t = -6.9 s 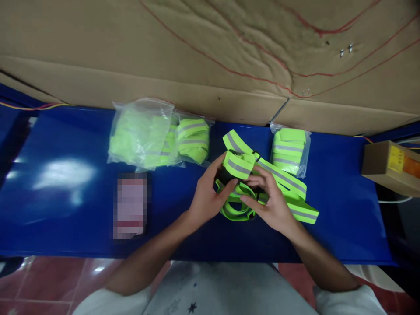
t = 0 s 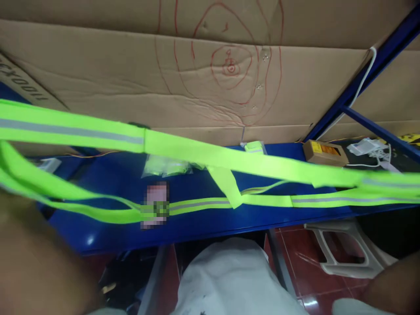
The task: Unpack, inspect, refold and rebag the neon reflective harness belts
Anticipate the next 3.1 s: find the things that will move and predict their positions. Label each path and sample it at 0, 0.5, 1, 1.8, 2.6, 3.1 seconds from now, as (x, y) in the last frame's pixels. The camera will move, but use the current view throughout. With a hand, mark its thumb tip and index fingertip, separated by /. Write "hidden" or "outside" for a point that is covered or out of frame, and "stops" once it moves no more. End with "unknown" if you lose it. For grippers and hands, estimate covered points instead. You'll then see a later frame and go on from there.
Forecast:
neon reflective harness belt: hidden hidden (236, 180) (237, 167) (236, 160) (248, 138)

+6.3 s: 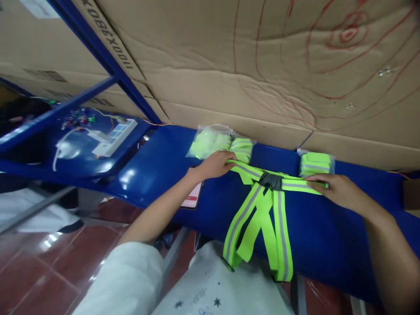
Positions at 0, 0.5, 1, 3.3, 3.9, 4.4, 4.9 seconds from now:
neon reflective harness belt: (264, 203) (260, 202) (257, 202) (309, 234) (307, 251) (311, 246) (349, 221)
left hand: (235, 163)/(237, 164) (233, 164)/(234, 165) (232, 163)/(232, 164) (322, 266)/(312, 270) (338, 263)/(333, 271) (337, 252)/(335, 264) (335, 243)/(321, 198)
right hand: (310, 182)/(305, 182) (262, 181)/(264, 178) (262, 178)/(261, 174) unknown

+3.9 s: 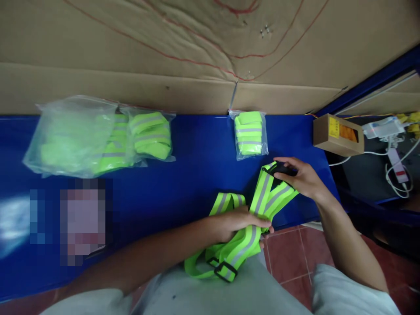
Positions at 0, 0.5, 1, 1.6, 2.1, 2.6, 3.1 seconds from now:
neon reflective harness belt: (253, 223) (255, 216) (277, 202) (266, 218) (254, 217) (259, 219) (265, 219)
left hand: (275, 227)/(272, 232) (274, 213)/(274, 222) (268, 226)/(255, 171) (301, 213)/(303, 193) (285, 204)/(285, 203) (289, 204)/(282, 203) (292, 201)/(290, 200)
right hand: (274, 173)/(273, 160) (270, 167)/(269, 157) (325, 172)/(305, 154) (277, 155)/(263, 146) (281, 184)/(261, 163) (279, 173)/(273, 159) (282, 168)/(275, 155)

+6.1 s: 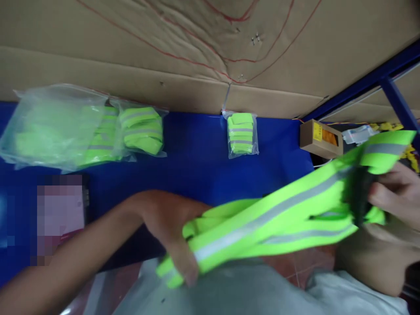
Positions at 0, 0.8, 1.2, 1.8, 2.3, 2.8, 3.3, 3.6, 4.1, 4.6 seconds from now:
neon reflective harness belt: (282, 219) (203, 183) (201, 188) (199, 190) (203, 189) (205, 187) (202, 191) (197, 190) (222, 184) (224, 185)
left hand: (195, 268)/(214, 244) (263, 196)/(267, 170) (253, 189)/(255, 169) (252, 187)/(248, 169) (250, 189)/(247, 167) (247, 188)/(244, 166) (247, 195)/(236, 171) (237, 188)/(234, 172) (238, 194)/(231, 167) (235, 195)/(236, 170)
right hand: (344, 183)/(338, 162) (271, 170)/(273, 165) (268, 170)/(270, 161) (256, 175)/(260, 161) (255, 171)/(262, 161) (255, 175)/(252, 159) (244, 178)/(249, 160) (238, 179)/(248, 166) (246, 178)/(253, 172) (249, 173)/(255, 165)

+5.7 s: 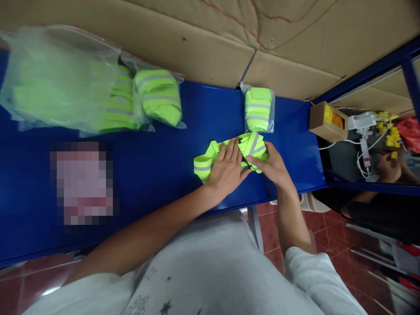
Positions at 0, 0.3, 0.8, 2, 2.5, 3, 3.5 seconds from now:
neon reflective harness belt: (238, 156) (239, 155) (238, 157) (247, 164) (242, 156) (238, 157) (243, 148)
left hand: (251, 168)/(240, 146) (250, 168)/(242, 147) (248, 169)/(236, 143) (265, 155)/(255, 155) (261, 137)/(254, 140) (252, 133)/(248, 140) (240, 163)/(234, 159)
right hand: (248, 157)/(256, 144) (253, 153)/(260, 138) (250, 141)/(254, 142) (236, 150)/(238, 150) (245, 150)/(236, 150) (235, 160)/(256, 130) (245, 155)/(260, 130)

